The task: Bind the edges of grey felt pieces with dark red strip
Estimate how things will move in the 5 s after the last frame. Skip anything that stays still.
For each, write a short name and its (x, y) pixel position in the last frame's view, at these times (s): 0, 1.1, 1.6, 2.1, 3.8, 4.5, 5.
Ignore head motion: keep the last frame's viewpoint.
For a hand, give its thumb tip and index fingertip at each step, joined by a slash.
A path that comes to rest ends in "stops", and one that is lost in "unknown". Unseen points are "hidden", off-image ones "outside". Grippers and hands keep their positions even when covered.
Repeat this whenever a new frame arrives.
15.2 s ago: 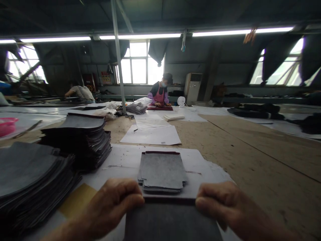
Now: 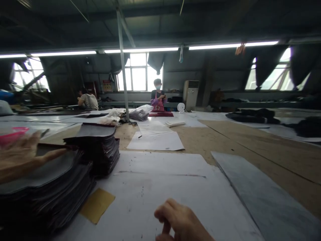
grey felt piece with dark red backing: hidden outside (304, 240) (300, 226) outside outside outside
right hand: (162, 237)/(154, 221) outside outside outside outside/(320, 234) outside (196, 226)/(188, 212)

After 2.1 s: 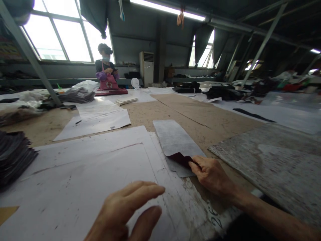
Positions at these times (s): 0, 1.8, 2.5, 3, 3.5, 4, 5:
grey felt piece with dark red backing: (185, 151) (189, 141) (102, 224) (105, 229) (102, 231) (100, 229) (100, 226)
left hand: (152, 211)/(157, 187) (147, 151)/(150, 156) (99, 196)/(105, 183) (99, 194)/(106, 181) (100, 191)/(104, 187) (98, 189)/(108, 186) (99, 191)/(114, 185)
right hand: (190, 160)/(194, 169) (178, 150)/(180, 154) outside (125, 182)/(119, 175) (123, 180)/(118, 182) (121, 181)/(118, 185) (123, 186)/(120, 185)

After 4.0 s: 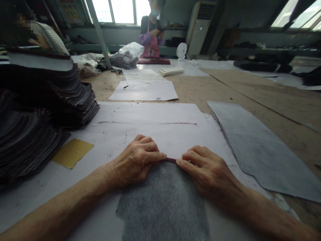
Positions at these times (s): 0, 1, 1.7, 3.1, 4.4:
grey felt piece with dark red backing: (163, 203) (164, 200) (163, 198) (161, 197) (175, 195)
left hand: (156, 160)/(167, 162) (157, 162)/(173, 163) (154, 161)/(172, 163) (157, 161)/(173, 164) (168, 151)/(174, 144)
right hand: (185, 164)/(178, 165) (190, 172)/(180, 167) (202, 168)/(191, 166) (191, 163)/(191, 166) (206, 182)/(192, 175)

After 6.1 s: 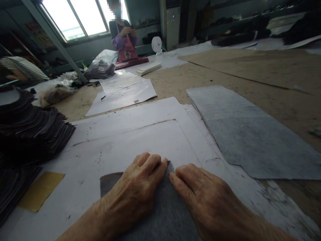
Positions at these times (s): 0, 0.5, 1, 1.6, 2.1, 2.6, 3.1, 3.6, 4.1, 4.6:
grey felt piece with dark red backing: (155, 216) (156, 216) (158, 220) (148, 224) (136, 222) (126, 225) (124, 224) (119, 222) (123, 217) (123, 215)
left hand: (154, 176)/(171, 166) (159, 176)/(173, 163) (153, 175)/(172, 157) (135, 187)/(153, 173) (109, 181)/(126, 172) (114, 184)/(123, 179) (102, 185)/(113, 182) (97, 186)/(109, 177) (113, 211)/(118, 199) (114, 210)/(119, 197)
right hand: (184, 188)/(169, 183) (183, 188)/(168, 184) (185, 187)/(171, 187) (181, 174)/(167, 165) (166, 173)/(154, 172) (129, 182)/(127, 177) (133, 184)/(123, 174) (125, 179)/(121, 182) (138, 179)/(131, 171) (139, 181)/(124, 166)

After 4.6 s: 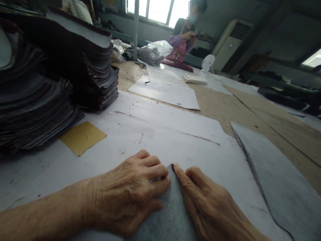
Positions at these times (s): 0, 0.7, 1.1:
right hand: (187, 189)/(174, 165) (187, 191)/(174, 167) (193, 189)/(180, 170)

